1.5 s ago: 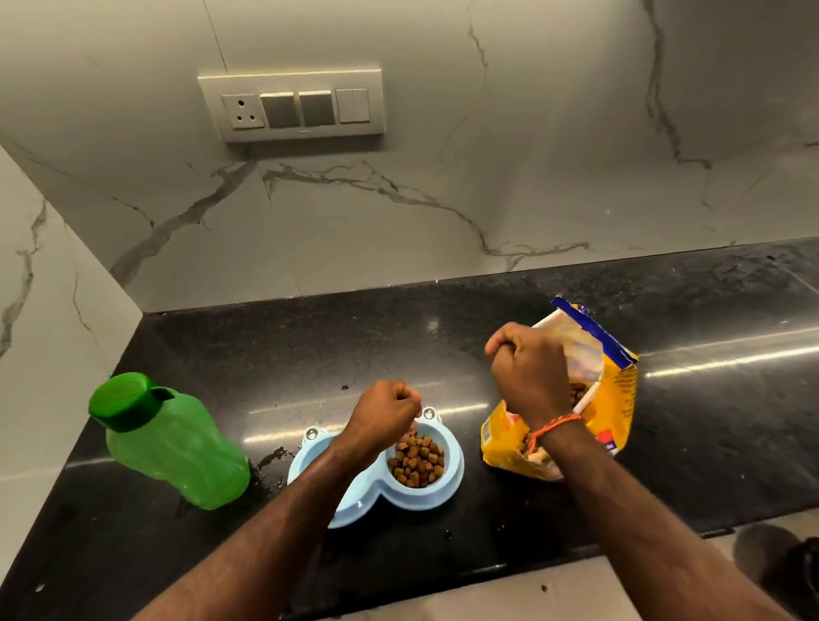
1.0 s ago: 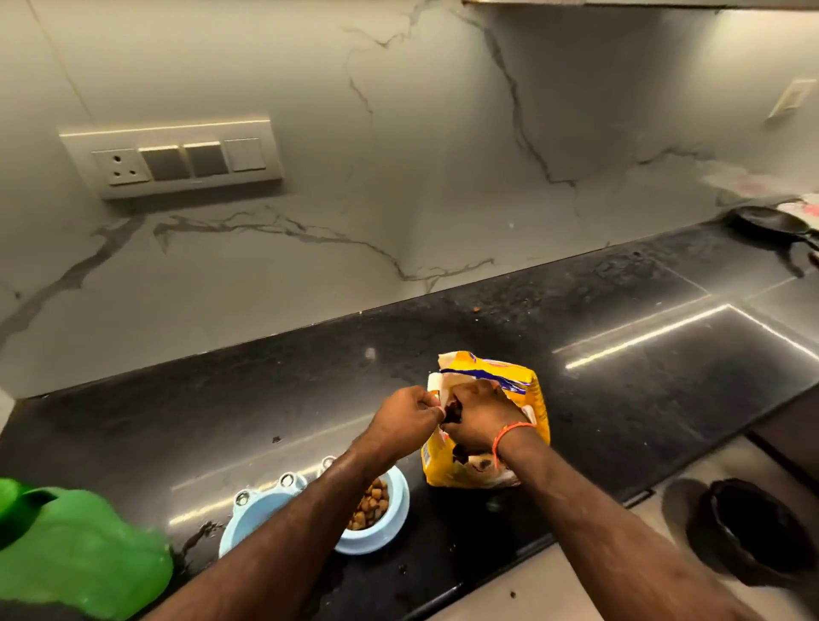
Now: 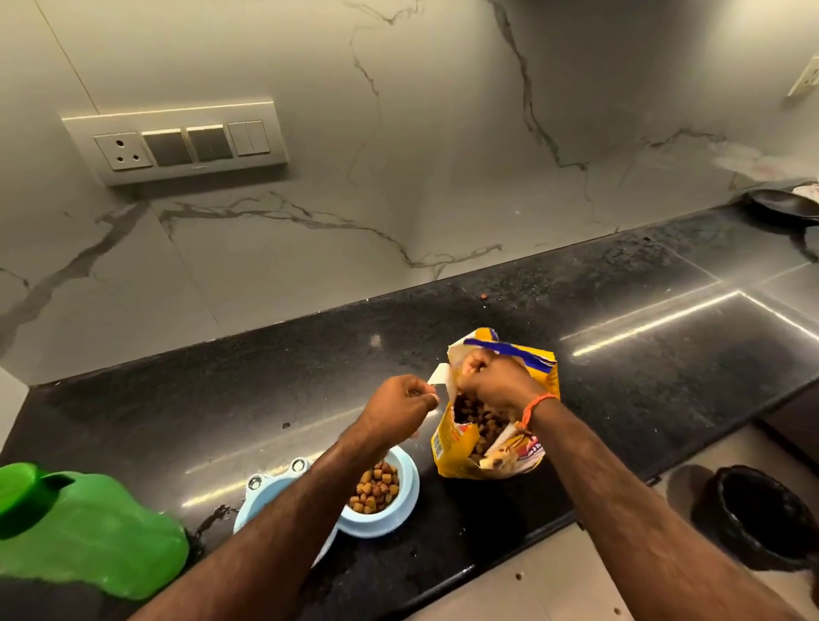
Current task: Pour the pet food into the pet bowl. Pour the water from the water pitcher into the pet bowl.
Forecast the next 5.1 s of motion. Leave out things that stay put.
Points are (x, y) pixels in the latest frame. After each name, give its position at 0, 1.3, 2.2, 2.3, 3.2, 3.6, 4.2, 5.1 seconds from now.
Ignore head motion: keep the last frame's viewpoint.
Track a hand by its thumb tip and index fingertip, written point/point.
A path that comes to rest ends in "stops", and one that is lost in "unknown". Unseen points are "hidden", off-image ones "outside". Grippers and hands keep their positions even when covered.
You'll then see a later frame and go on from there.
green plastic water bottle: (96, 535) (96, 535) (96, 535) (96, 535) (73, 544) (71, 540) (158, 501) (185, 497)
green bottle cap: (19, 495) (19, 495) (19, 495) (12, 496) outside outside outside (27, 452)
handful of brown kibble: (479, 371) (361, 484) hidden hidden hidden hidden hidden hidden
left hand: (432, 395)/(437, 399) (334, 459)/(341, 472) (193, 379)/(189, 369) (118, 374)/(109, 364) (4, 502)/outside outside outside (46, 392)/(36, 366)
right hand: (462, 381)/(468, 382) (367, 477)/(349, 481) (317, 444)/(296, 458) (278, 440)/(253, 452) (21, 592)/outside (9, 620)/outside (84, 562)/(70, 427) (114, 562)/(89, 422)

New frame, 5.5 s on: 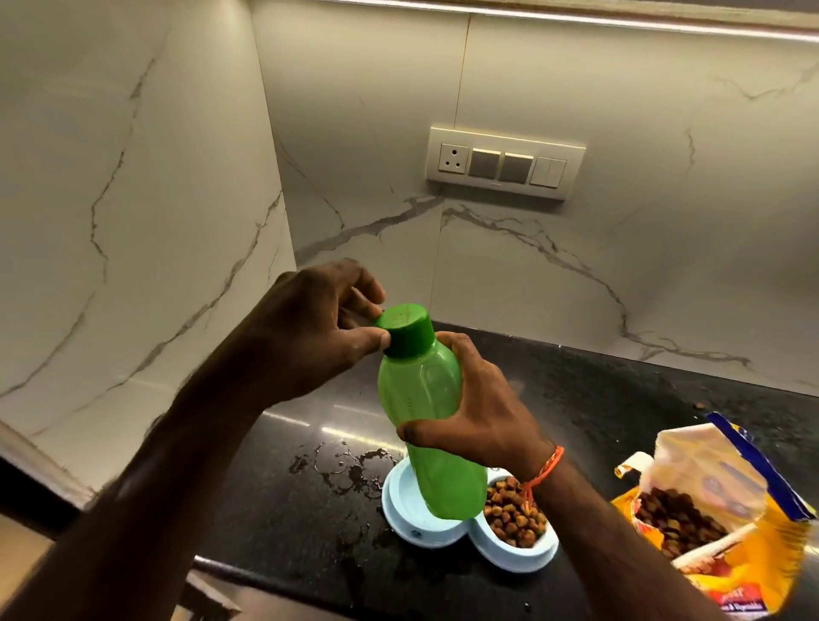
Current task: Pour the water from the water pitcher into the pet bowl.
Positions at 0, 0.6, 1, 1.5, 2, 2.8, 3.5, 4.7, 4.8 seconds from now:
green plastic water bottle: (431, 420) (434, 428) (487, 453) (533, 519) (543, 552) (550, 572) (555, 576) stops
green bottle cap: (406, 328) (388, 311) (369, 331) (375, 400) (378, 411) (376, 417) stops
left hand: (389, 336)/(381, 300) (441, 316)/(417, 280) (401, 286)/(380, 297) (400, 364)/(389, 373) (399, 375)/(392, 386) (395, 379)/(390, 388) stops
right hand: (401, 429)/(423, 336) (407, 444)/(422, 343) (457, 465)/(458, 364) (491, 524)/(489, 431) (492, 548)/(493, 456) (490, 564)/(495, 475) (489, 570)/(495, 472) (486, 566)/(504, 470) (484, 565)/(505, 471)

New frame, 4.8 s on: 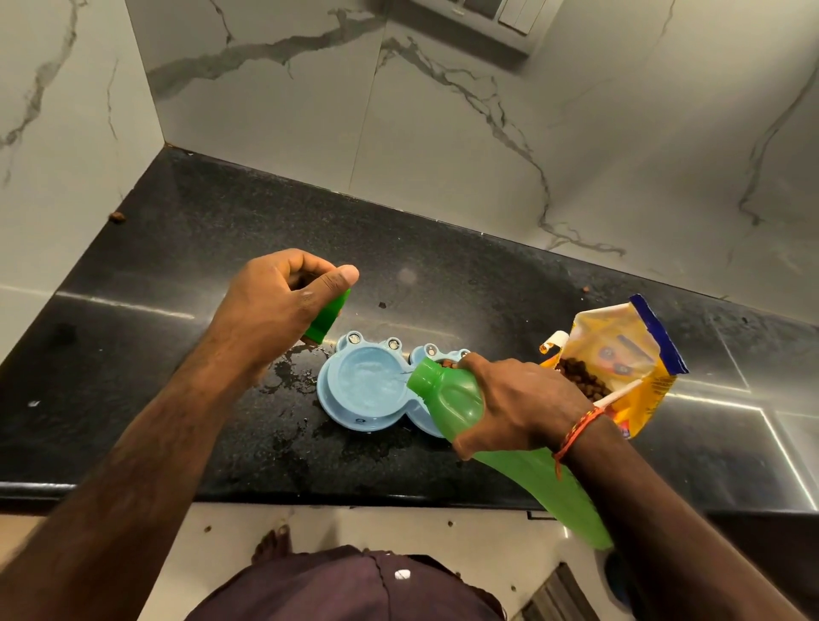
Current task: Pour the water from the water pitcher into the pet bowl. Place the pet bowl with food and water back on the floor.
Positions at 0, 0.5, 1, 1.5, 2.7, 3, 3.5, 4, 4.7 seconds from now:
green plastic water bottle: (503, 447) (468, 432) (372, 314) (311, 300) (333, 308) (325, 306) (283, 305) (232, 301) (214, 281)
green bottle cap: (326, 312) (349, 300) (355, 180) (314, 153) (366, 183) (351, 189) (296, 189) (233, 222) (204, 214)
left hand: (354, 267)/(339, 276) (383, 279)/(362, 259) (416, 211)/(377, 171) (356, 217)/(375, 154) (424, 223)/(411, 167) (396, 230)/(399, 174) (340, 239)/(340, 189) (248, 256)/(259, 204) (416, 391)/(402, 274)
right hand: (450, 445)/(457, 357) (420, 432)/(437, 340) (338, 337)/(373, 219) (289, 299)/(314, 163) (331, 318)/(345, 195) (321, 321)/(341, 196) (269, 323)/(288, 190) (422, 314)/(442, 241) (459, 395)/(484, 327)

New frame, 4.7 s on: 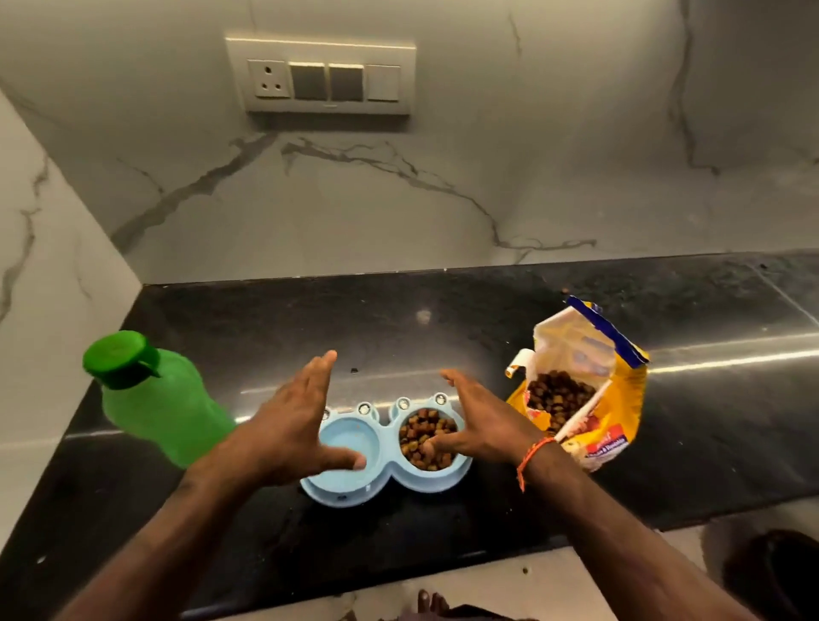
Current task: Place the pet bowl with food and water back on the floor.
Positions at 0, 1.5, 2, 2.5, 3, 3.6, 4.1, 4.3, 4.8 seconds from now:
light blue double pet bowl: (386, 452) (339, 417) (239, 519) outside hidden hidden hidden hidden hidden
left hand: (366, 459)/(332, 346) (312, 496)/(258, 406) outside unknown
right hand: (427, 446)/(442, 368) (397, 450)/(394, 337) (342, 535)/(296, 401) outside unknown

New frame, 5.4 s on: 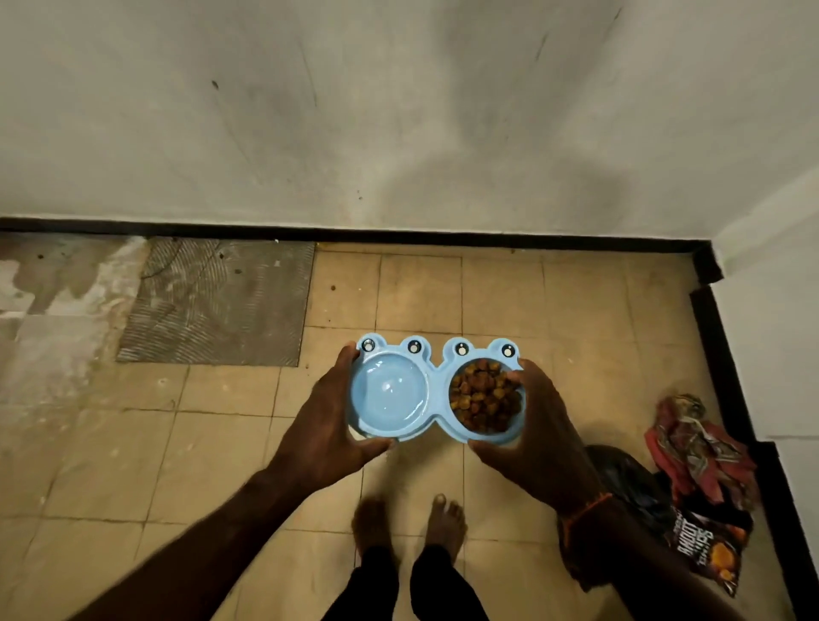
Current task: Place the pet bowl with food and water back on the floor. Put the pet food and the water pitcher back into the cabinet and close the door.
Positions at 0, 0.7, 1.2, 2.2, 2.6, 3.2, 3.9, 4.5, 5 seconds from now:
light blue double pet bowl: (436, 392) (425, 383) (422, 385) (460, 391) (460, 391) hidden hidden hidden hidden
left hand: (401, 445)/(355, 341) (409, 403)/(390, 362) (403, 403)/(388, 367) (491, 352)/(457, 289) outside/(776, 151) unknown
right hand: (473, 450)/(509, 369) (440, 409)/(459, 373) (437, 406)/(451, 375) (479, 360)/(520, 303) (815, 377)/outside unknown

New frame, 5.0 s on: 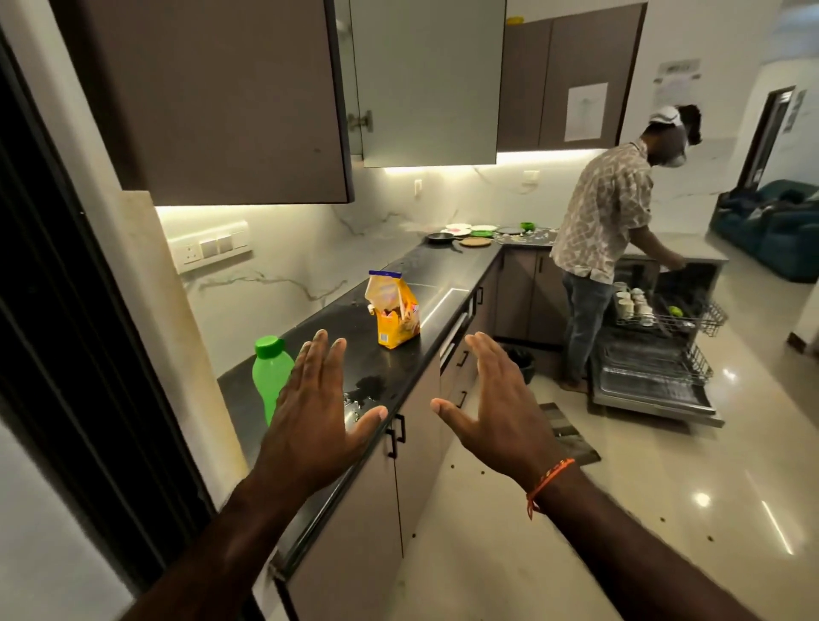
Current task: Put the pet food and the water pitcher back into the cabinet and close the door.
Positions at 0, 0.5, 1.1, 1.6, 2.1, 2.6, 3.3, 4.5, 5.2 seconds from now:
yellow pet food bag: (393, 310) (393, 310) (393, 310) (393, 310) (394, 303) (392, 311) (349, 231) (273, 118) (290, 121)
left hand: (383, 401)/(336, 334) (424, 349)/(382, 296) (439, 291)/(399, 255) (419, 283)/(383, 257) (409, 317)/(370, 294) (405, 315)/(376, 300) (373, 246)/(335, 212) (282, 134)/(250, 101) (288, 132)/(253, 94)
right hand: (433, 400)/(472, 331) (452, 340)/(479, 292) (463, 281)/(478, 247) (430, 277)/(441, 249) (405, 304)/(409, 278) (400, 299)/(406, 305) (365, 211)/(366, 226) (289, 99)/(287, 108) (288, 114)/(292, 115)

